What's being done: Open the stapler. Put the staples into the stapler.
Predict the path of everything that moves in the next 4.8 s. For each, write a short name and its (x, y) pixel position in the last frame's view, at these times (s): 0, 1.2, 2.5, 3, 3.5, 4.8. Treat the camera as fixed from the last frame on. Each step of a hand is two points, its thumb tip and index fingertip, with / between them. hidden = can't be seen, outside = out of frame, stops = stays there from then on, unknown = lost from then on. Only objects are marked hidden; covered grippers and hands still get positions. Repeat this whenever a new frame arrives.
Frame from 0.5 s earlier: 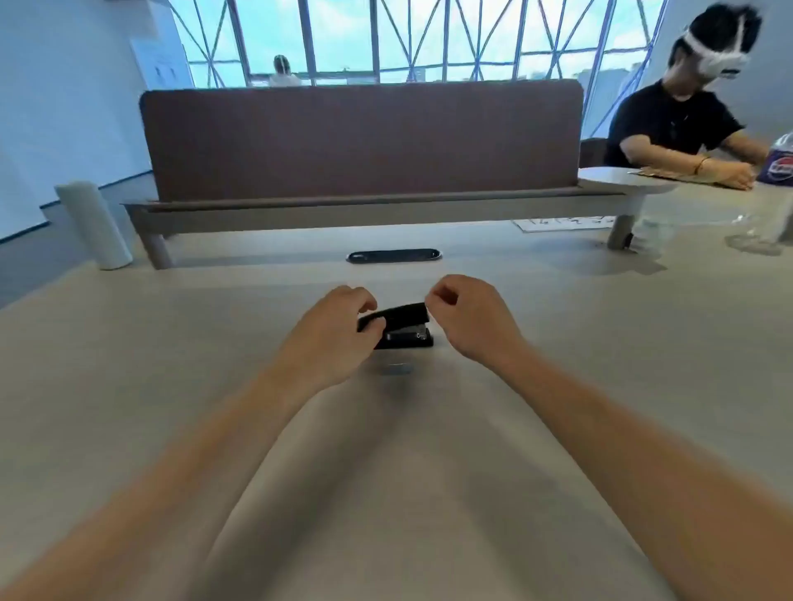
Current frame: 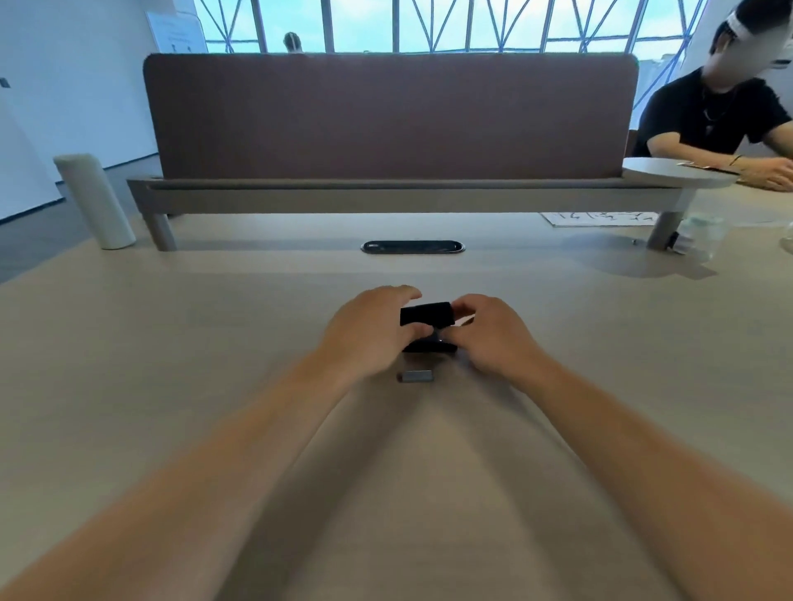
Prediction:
black stapler: (425, 327) (379, 342) (403, 348) (403, 348) (403, 348) (381, 344)
silver strip of staples: (416, 375) (416, 375) (421, 325) (422, 330) (418, 329) hidden
left hand: (427, 320)/(418, 288) (298, 319)/(278, 322) (402, 310)/(412, 299) (408, 320)/(415, 313) (407, 324)/(416, 316) (306, 304)/(304, 291)
right hand: (440, 329)/(443, 315) (432, 336)/(436, 333) (435, 322)/(435, 320) (434, 326)/(432, 328) (432, 329)/(432, 331) (440, 343)/(439, 332)

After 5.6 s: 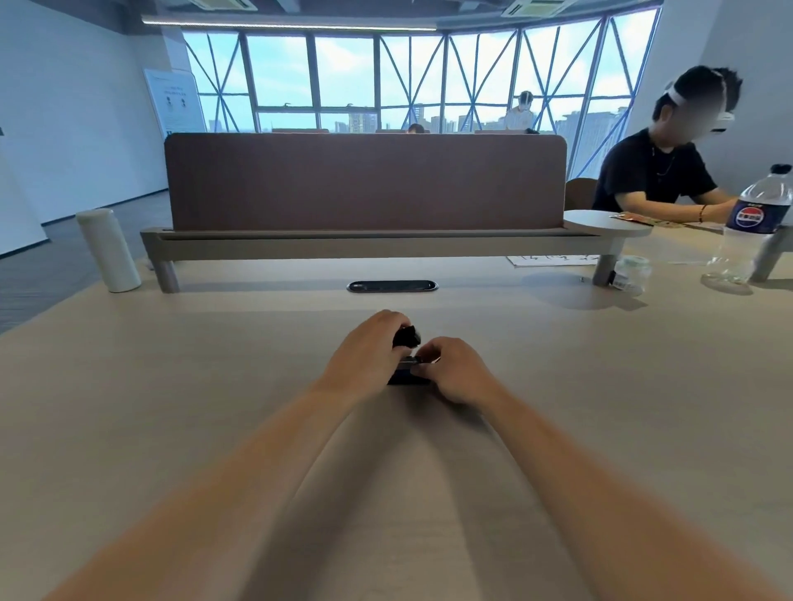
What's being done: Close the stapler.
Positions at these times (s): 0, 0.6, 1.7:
black stapler: (404, 361) (405, 362) (232, 327)
left hand: (404, 346)/(407, 328) (401, 359)/(410, 342) (186, 340)/(197, 338)
right hand: (413, 365)/(418, 360) (415, 369)/(424, 366) (273, 323)/(274, 329)

